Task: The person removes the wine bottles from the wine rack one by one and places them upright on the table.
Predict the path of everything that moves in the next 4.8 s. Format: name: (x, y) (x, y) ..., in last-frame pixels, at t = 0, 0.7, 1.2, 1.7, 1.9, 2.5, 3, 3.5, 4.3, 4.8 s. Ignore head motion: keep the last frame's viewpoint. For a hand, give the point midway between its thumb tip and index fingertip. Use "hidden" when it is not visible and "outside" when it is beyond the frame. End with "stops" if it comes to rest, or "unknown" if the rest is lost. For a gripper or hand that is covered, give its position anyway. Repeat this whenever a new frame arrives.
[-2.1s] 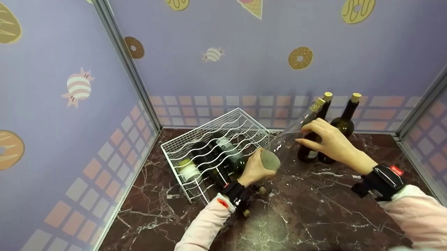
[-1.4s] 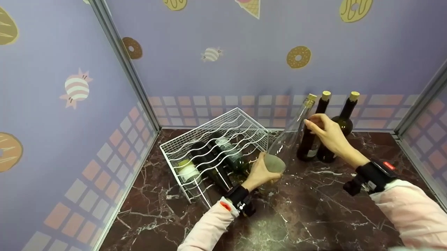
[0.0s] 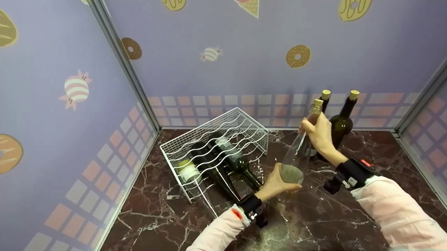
clear glass wine bottle: (298, 153) (312, 152) (336, 149) (348, 146) stops
left hand: (289, 174) (281, 163) (276, 164) (274, 163) (273, 164) (272, 163) (269, 163) (270, 163) (269, 162) (266, 160)
right hand: (302, 116) (315, 116) (341, 111) (354, 112) (356, 112) (354, 116) (354, 118) (353, 120) (357, 106) (304, 128)

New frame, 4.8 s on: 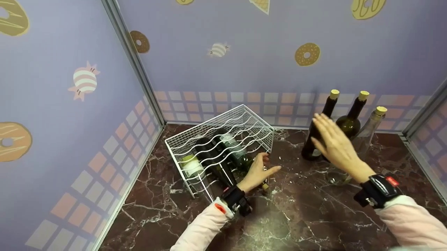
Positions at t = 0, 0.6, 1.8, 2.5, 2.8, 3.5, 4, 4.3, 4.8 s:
green wine bottle with grey label: (236, 151) (236, 151) (236, 151) (236, 151) (236, 151) (238, 152) (238, 153) (240, 153) (249, 159)
left hand: (270, 158) (253, 147) (176, 152) (173, 159) stops
right hand: (311, 128) (287, 152) (284, 159) (271, 158) (262, 159) (250, 168) (250, 171) (254, 167) (266, 171)

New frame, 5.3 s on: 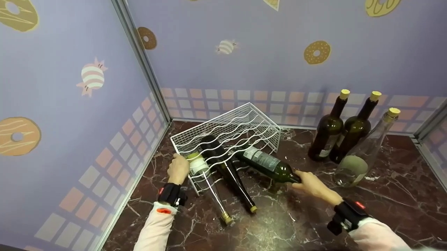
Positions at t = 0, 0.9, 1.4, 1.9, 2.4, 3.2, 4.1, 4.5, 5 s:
green wine bottle with grey label: (269, 165) (294, 160) (294, 161) (295, 159) (298, 160) (295, 163) (292, 163) (288, 160) (290, 156)
left hand: (178, 156) (178, 157) (183, 145) (247, 142) (284, 159) (283, 164) (281, 165) (280, 162) (284, 161)
right hand: (291, 178) (324, 161) (324, 159) (329, 159) (325, 155) (322, 159) (312, 126) (329, 104) (323, 113)

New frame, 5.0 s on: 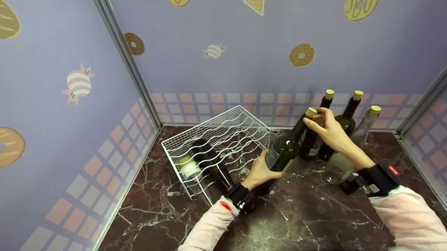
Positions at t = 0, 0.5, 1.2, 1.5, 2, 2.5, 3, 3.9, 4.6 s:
green wine bottle with grey label: (280, 156) (285, 157) (291, 160) (295, 161) (309, 158) (317, 156) (320, 153) (321, 151) (322, 150)
left hand: (275, 161) (281, 165) (288, 167) (291, 167) (283, 168) (278, 169) stops
right hand: (310, 113) (301, 117) (296, 120) (296, 122) (309, 123) (320, 122) (325, 121) (326, 117) (331, 103)

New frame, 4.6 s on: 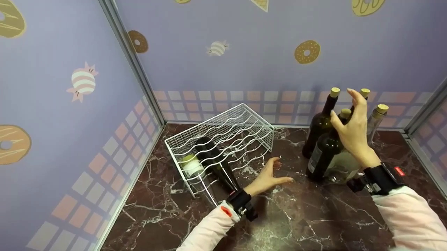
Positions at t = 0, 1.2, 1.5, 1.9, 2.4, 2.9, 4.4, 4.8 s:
left hand: (281, 166) (243, 134) (217, 132) (189, 140) (174, 153) (171, 157) stops
right hand: (337, 101) (274, 150) (273, 154) (269, 156) (263, 159) (253, 163) (232, 186) (235, 184)

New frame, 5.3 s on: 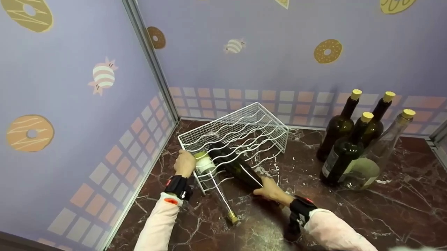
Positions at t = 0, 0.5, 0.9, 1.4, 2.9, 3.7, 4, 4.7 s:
slender dark wine bottle: (240, 169) (252, 171) (266, 177) (281, 175) (293, 168) (292, 169) (294, 170) (294, 173)
left hand: (184, 153) (183, 153) (184, 153) (185, 153) (250, 147) (279, 165) (281, 168) (282, 173)
right hand: (254, 185) (273, 186) (291, 188) (313, 181) (327, 165) (326, 163) (325, 164) (323, 165)

